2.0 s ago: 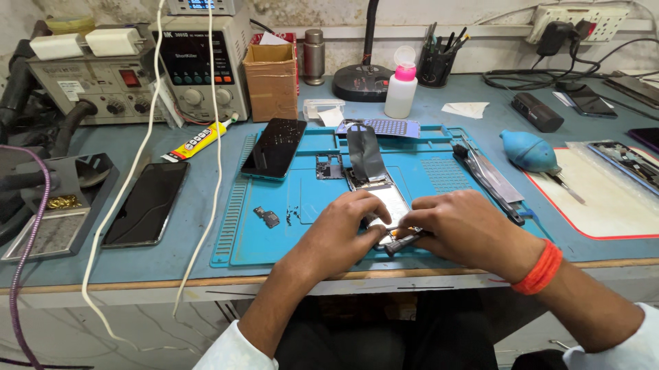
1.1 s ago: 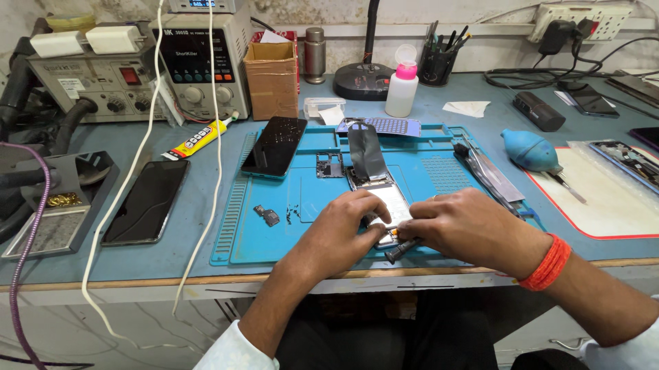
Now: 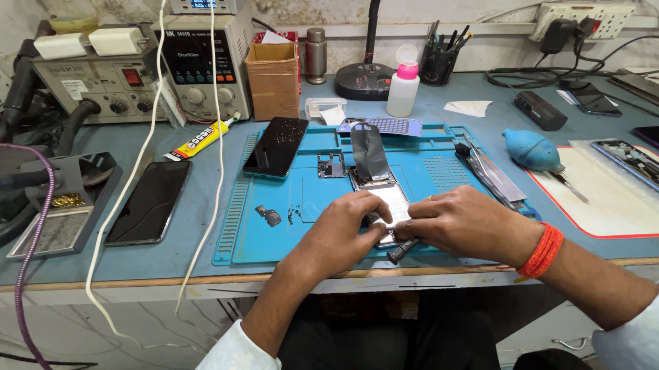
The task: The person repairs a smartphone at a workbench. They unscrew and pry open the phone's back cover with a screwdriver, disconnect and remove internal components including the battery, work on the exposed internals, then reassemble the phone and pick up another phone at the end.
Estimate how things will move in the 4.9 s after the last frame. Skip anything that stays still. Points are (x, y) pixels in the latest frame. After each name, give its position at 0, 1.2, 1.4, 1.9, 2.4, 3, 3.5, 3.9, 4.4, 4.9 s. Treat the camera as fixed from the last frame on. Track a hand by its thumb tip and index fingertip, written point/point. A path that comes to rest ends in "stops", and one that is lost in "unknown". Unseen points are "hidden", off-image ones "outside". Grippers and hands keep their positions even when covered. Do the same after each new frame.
black precision screwdriver: (406, 248) (407, 255) (407, 257) (407, 257) (407, 257) (405, 233) (426, 210) (463, 191) (483, 196) (452, 272)
left hand: (385, 229)/(385, 220) (387, 228)/(384, 220) (387, 229)/(384, 221) (387, 229)/(384, 221) (386, 229)/(383, 221) (393, 228)/(384, 218) (394, 225)/(382, 213) (388, 217)/(386, 209) stops
right hand: (422, 237)/(397, 234) (421, 239)/(398, 227) (419, 240)/(397, 227) (419, 240)/(396, 226) (417, 239)/(393, 226) (416, 235)/(401, 219) (420, 218)/(415, 205) (440, 192)/(433, 196) (460, 186)/(449, 184) (429, 268)/(436, 252)

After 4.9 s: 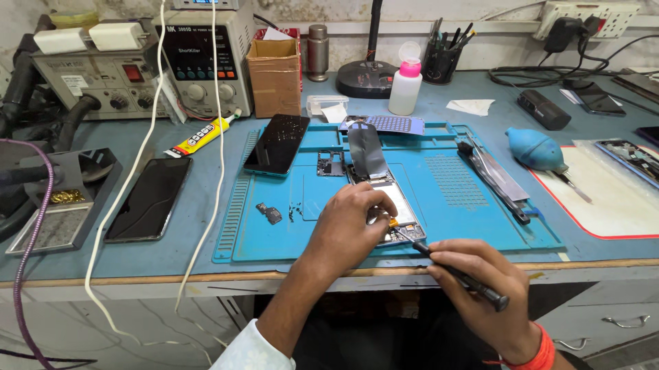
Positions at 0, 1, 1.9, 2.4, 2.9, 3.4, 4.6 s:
black precision screwdriver: (453, 271) (441, 284) (447, 284) (456, 284) (449, 280) (493, 250) (438, 190)
left hand: (385, 216)/(390, 215) (386, 217)/(391, 215) (389, 229)/(398, 230) (390, 230)/(401, 228) (385, 230)/(407, 228) (389, 229)/(395, 228) (391, 232)/(395, 225)
right hand: (430, 267)/(438, 251) (426, 283)/(429, 270) (428, 283)/(435, 272) (436, 279)/(442, 269) (430, 280)/(435, 266) (472, 249)/(484, 230) (425, 202)/(460, 140)

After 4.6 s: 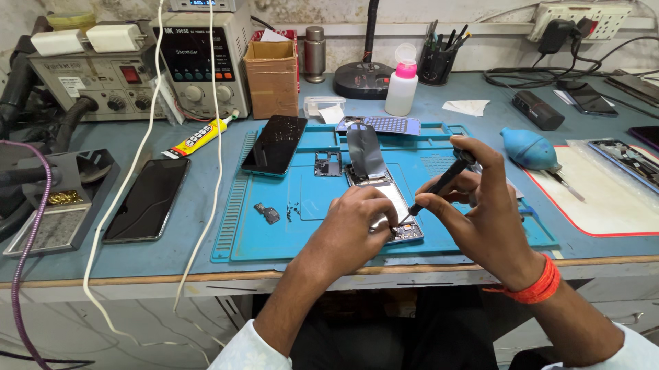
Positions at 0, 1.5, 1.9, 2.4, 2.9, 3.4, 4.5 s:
black precision screwdriver: (435, 189) (418, 180) (412, 179) (405, 179) (411, 177) stops
right hand: (422, 202)/(455, 140) (409, 185)/(418, 135) (400, 184)/(409, 131) (401, 185)/(398, 136) (407, 186)/(400, 129) (411, 191)/(400, 135) (412, 192)/(402, 135)

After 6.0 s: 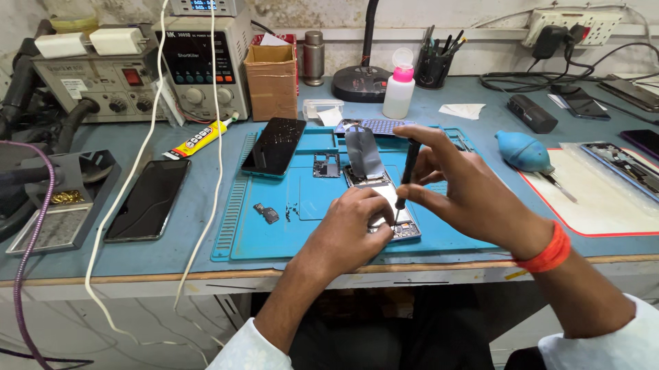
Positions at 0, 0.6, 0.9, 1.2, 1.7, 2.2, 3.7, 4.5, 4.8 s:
black precision screwdriver: (407, 176) (407, 177) (407, 180) (411, 178) (416, 173) (426, 162) (456, 254) (453, 265) (460, 261)
right hand: (403, 196)/(401, 131) (406, 196)/(398, 131) (405, 194)/(397, 134) (406, 190)/(404, 130) (415, 186)/(418, 123) (424, 176)/(438, 113) (450, 262)/(489, 249) (451, 273)/(486, 273) (456, 269)/(494, 264)

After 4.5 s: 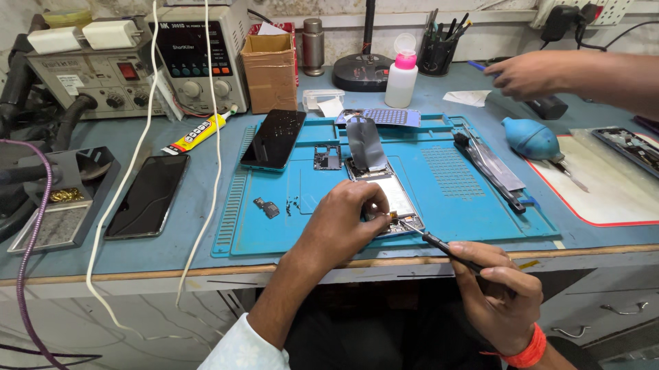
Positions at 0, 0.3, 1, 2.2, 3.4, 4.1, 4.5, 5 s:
black precision screwdriver: (458, 257) (465, 252) (461, 240) (436, 269) (444, 256) (457, 253) stops
right hand: (455, 265)/(491, 265) (461, 261)/(500, 256) (469, 247)/(501, 239) (438, 282)/(456, 293) (454, 275)/(474, 277) (469, 271)/(489, 270) (470, 267)/(491, 268) (473, 269)/(494, 266)

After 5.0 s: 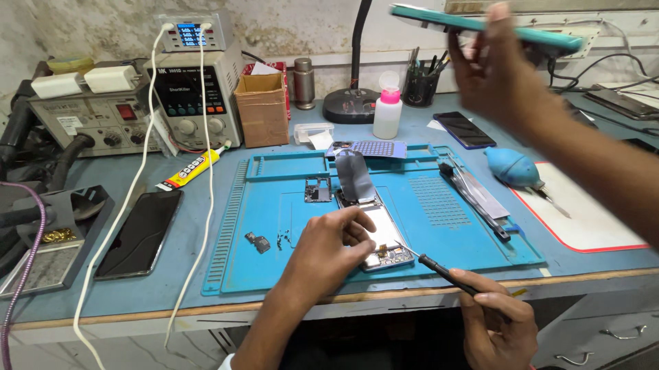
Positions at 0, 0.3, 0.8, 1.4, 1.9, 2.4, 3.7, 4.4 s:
black precision screwdriver: (453, 279) (453, 277) (473, 266) (416, 210) (401, 208) (397, 206) (387, 205) (387, 208)
left hand: (371, 241)/(370, 231) (317, 234)/(323, 222) (270, 238)/(278, 234) (336, 242)/(341, 231) (386, 240)/(387, 204) (394, 231)/(379, 200) (391, 232)/(366, 188) (400, 238)/(367, 189)
right hand: (466, 296)/(486, 293) (467, 294)/(487, 287) (483, 271)/(519, 249) (412, 211)/(419, 163) (395, 208)/(394, 158) (391, 203)/(384, 157) (383, 214)/(371, 156) (385, 215)/(372, 163)

